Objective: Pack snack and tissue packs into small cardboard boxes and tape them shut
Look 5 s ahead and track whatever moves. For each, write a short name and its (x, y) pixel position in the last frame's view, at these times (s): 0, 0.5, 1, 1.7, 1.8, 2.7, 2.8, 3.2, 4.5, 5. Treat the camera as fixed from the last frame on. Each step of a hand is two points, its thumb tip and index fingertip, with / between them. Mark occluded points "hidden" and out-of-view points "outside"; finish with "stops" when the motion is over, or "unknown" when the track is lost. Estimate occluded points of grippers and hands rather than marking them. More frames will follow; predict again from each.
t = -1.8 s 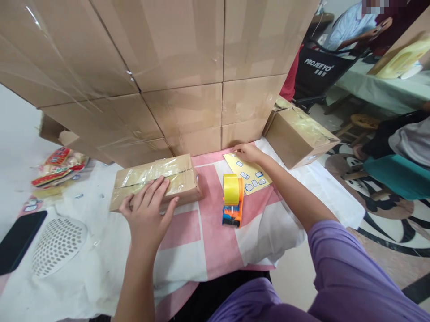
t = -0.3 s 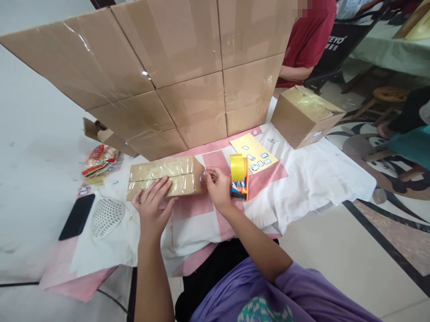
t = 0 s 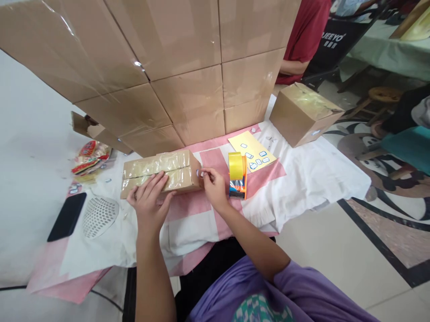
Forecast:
long taped cardboard box: (162, 174) (162, 174) (162, 174) (162, 174) (162, 174) (162, 174) (162, 174) (162, 174) (152, 187) (380, 174)
small blue-edged white label: (200, 173) (197, 173) (243, 132) (245, 139) stops
left hand: (172, 189)/(168, 175) (172, 191)/(169, 176) (172, 188)/(169, 172) (172, 185)/(169, 168) (172, 185)/(169, 169) (172, 187)/(169, 173) (172, 188)/(169, 174) (173, 187)/(169, 172) (159, 207)/(155, 189) unknown
right hand: (203, 173)/(199, 170) (198, 171)/(199, 171) (247, 131)/(246, 133) (247, 135)/(245, 137) (238, 144)/(235, 147) (205, 167)/(200, 165) (203, 167)/(199, 166) (201, 171)/(196, 170) (168, 219)/(181, 160) (388, 205)/outside

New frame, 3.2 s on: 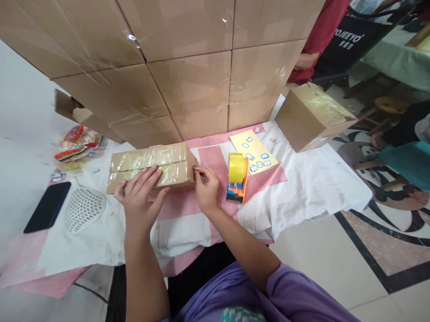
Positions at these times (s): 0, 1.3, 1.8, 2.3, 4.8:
long taped cardboard box: (152, 168) (144, 183) (404, 196) (315, 123) (300, 113)
long cardboard box with taped flaps: (81, 115) (81, 115) (81, 115) (81, 115) (147, 189)
large clear and red snack bag: (78, 143) (78, 143) (78, 143) (78, 143) (42, 153)
left hand: (166, 186)/(163, 170) (149, 208)/(146, 189) unknown
right hand: (198, 171)/(193, 169) (159, 221)/(177, 157) (401, 231)/outside (310, 138)/(362, 128) (158, 215)/(162, 193)

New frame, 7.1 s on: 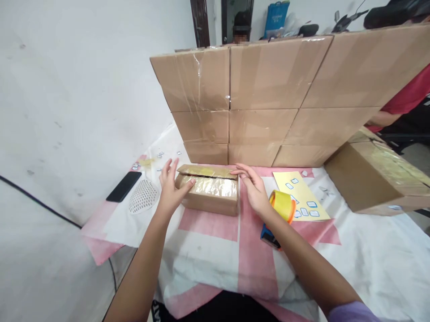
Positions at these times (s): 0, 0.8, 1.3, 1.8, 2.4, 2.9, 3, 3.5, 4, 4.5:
orange and blue dispenser with yellow tape: (279, 216) (279, 216) (279, 216) (274, 219) (273, 254) (263, 229) (270, 224) (278, 235) (277, 224) (280, 214)
strip of clear tape: hidden hidden hidden hidden hidden (252, 241) (251, 245) (257, 278) (209, 234) (213, 262)
left hand: (194, 179)/(183, 162) (191, 183)/(192, 174) (219, 204)/(218, 184) (250, 225)/(248, 219) (267, 255)/(259, 241) (257, 247)/(250, 242) (254, 248)/(248, 243) (251, 264)/(249, 267) (219, 246)/(210, 230) (217, 269)/(214, 248)

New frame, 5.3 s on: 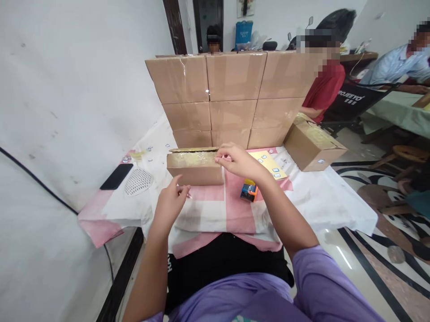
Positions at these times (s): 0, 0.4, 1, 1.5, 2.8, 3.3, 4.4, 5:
strip of clear tape: (202, 174) (199, 189) (199, 187) (200, 190) (192, 184) (194, 177) (208, 148) hidden
left hand: (188, 187)/(184, 176) (196, 191)/(195, 175) (196, 197)/(199, 181) (196, 198)/(198, 182) (191, 191)/(188, 174) (186, 176)/(188, 179) (205, 169)/(206, 156) (209, 164)/(210, 147)
right hand: (214, 160)/(215, 166) (195, 182)/(196, 185) (197, 183)/(201, 190) (197, 191)/(196, 191) (197, 186)/(199, 190) (203, 166)/(207, 170) (212, 137)/(216, 139) (299, 171)/(296, 175)

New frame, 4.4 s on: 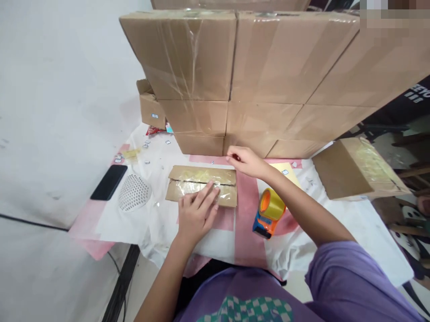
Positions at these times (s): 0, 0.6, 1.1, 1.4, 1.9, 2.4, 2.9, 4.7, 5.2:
long cardboard box with taped flaps: (202, 186) (202, 185) (199, 188) (199, 188) (199, 188) (199, 188) (199, 188) (188, 191) (393, 240)
small blue-edged white label: (294, 165) (294, 165) (298, 164) (301, 163) (254, 201) (227, 206) (226, 202) hidden hidden
left hand: (215, 204)/(218, 188) (220, 197)/(224, 175) (219, 203)/(223, 180) (220, 204)/(219, 181) (207, 208)/(212, 189) (203, 210)/(208, 195) (200, 210)/(207, 194) unknown
right hand: (227, 158)/(233, 161) (331, 206)/(324, 207) (294, 163)/(294, 164) (304, 167)/(297, 165) (257, 203)/(256, 204) (229, 206)/(225, 205) (226, 211)/(221, 202) (207, 230)/(224, 179) (377, 258)/outside

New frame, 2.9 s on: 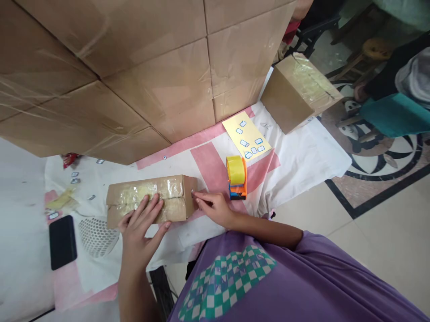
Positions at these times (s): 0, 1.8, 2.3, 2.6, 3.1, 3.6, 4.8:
long cardboard box with taped flaps: (152, 201) (121, 225) (335, 147) (293, 99) (293, 88) stops
small cardboard box with notched flaps: hidden hidden hidden hidden (25, 140) outside (173, 206)
right hand: (195, 201)/(189, 194) (173, 240)/(158, 186) (326, 169)/(393, 157) (292, 116)/(337, 94) (302, 164)/(337, 148) (298, 163)/(304, 154) unknown

